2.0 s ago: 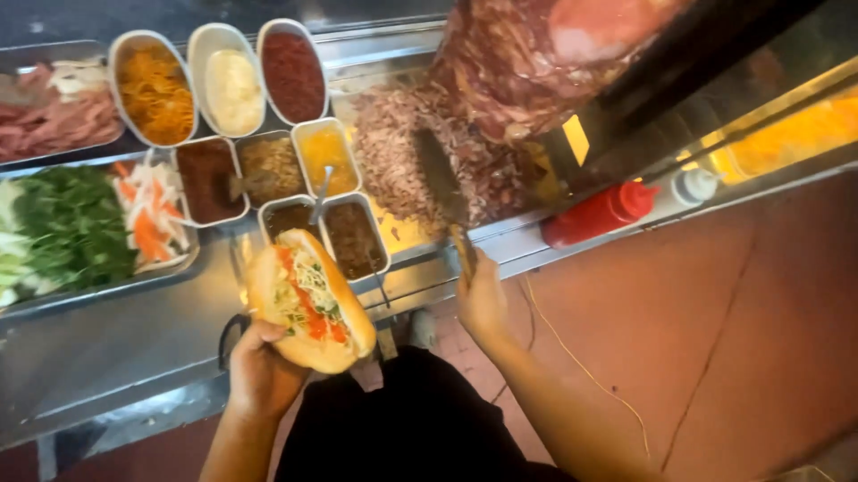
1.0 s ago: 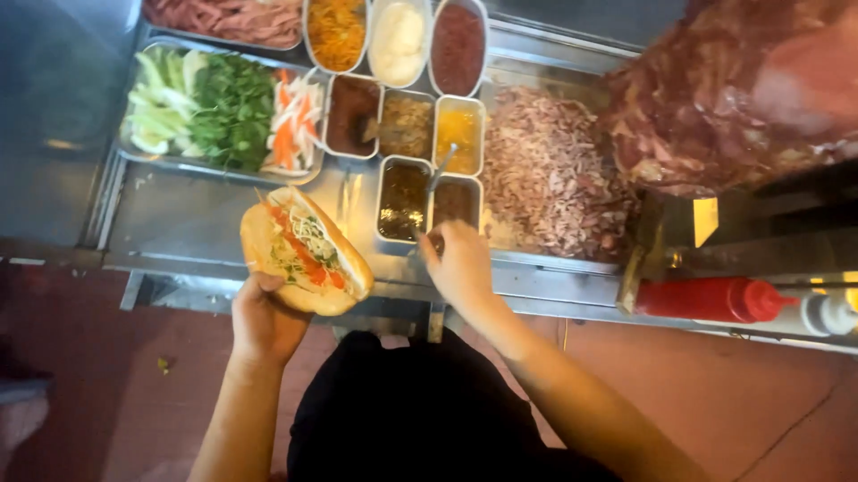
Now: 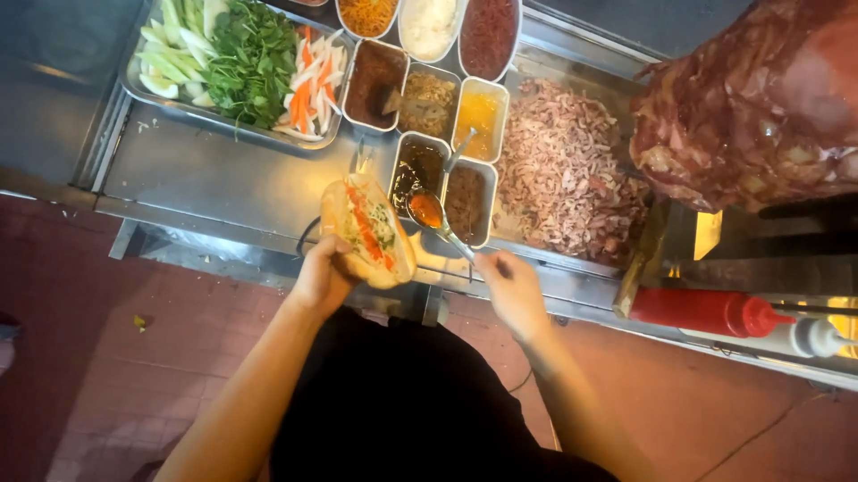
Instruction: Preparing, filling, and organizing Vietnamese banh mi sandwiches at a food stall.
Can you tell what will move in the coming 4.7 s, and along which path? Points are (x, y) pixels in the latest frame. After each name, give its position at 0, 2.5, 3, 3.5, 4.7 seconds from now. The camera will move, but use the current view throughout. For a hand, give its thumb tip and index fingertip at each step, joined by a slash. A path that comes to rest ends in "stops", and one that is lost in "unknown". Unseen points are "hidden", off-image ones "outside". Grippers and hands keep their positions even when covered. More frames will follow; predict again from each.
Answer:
banh mi sandwich: (367, 232) hidden hidden (308, 219) (453, 231)
metal sauce spoon: (445, 232) hidden hidden (472, 273) (472, 273)
metal tongs with black grips: hidden hidden hidden outside (546, 252)

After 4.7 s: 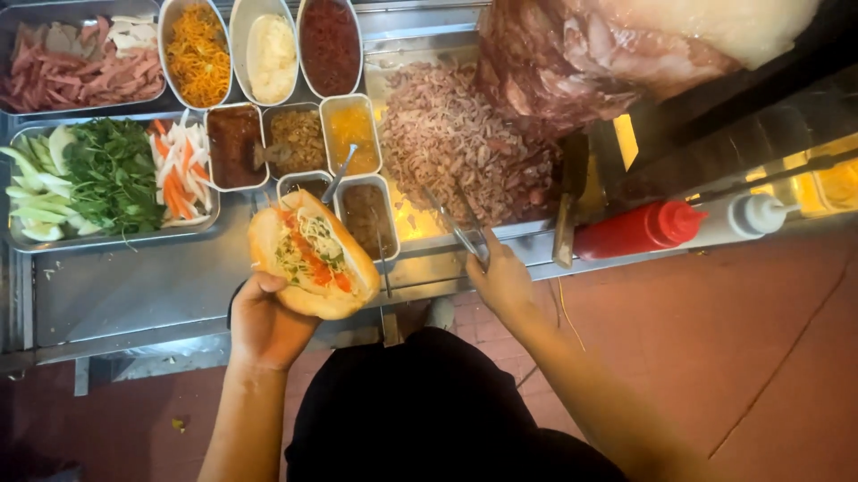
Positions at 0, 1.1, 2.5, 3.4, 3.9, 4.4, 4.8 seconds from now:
banh mi sandwich: (312, 254) (360, 244) (442, 178) (383, 201) (390, 210) (413, 193) (399, 190)
metal tongs with black grips: (459, 222) (476, 220) (478, 219) (497, 210) (487, 201) (448, 223) (436, 218)
left hand: (280, 281)/(296, 225) (329, 263)/(346, 213) (416, 199)/(438, 167) (362, 221)/(375, 181) (368, 229)/(386, 194) (386, 211)/(404, 187) (333, 188)/(380, 159)
right hand: (470, 253)/(488, 222) (483, 247)/(492, 218) (496, 274)/(514, 228) (509, 239)/(521, 211) (503, 239)/(511, 210) (473, 279)/(487, 234) (455, 269)/(464, 230)

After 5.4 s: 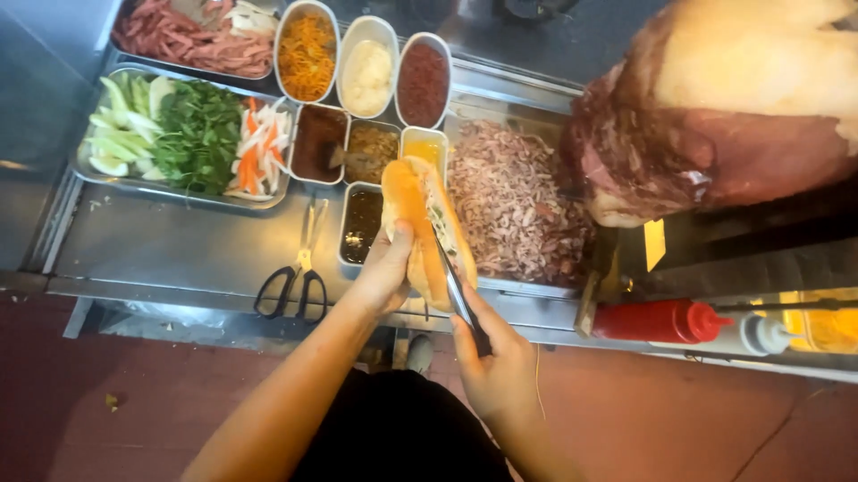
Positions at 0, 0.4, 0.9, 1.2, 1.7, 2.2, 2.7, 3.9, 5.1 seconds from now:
banh mi sandwich: (426, 232) (343, 223) (241, 267) (108, 423) outside outside outside outside hidden
metal tongs with black grips: (460, 292) (379, 285) (325, 306) (237, 382) outside outside outside outside outside
left hand: (399, 223)/(429, 207) (277, 216)/(355, 193) (181, 272)/(255, 235) (31, 463)/(100, 386) outside outside outside outside outside
right hand: (456, 318)/(468, 282) (389, 340)/(403, 297) (353, 389)/(364, 325) (295, 432)/(278, 374) outside outside outside outside outside

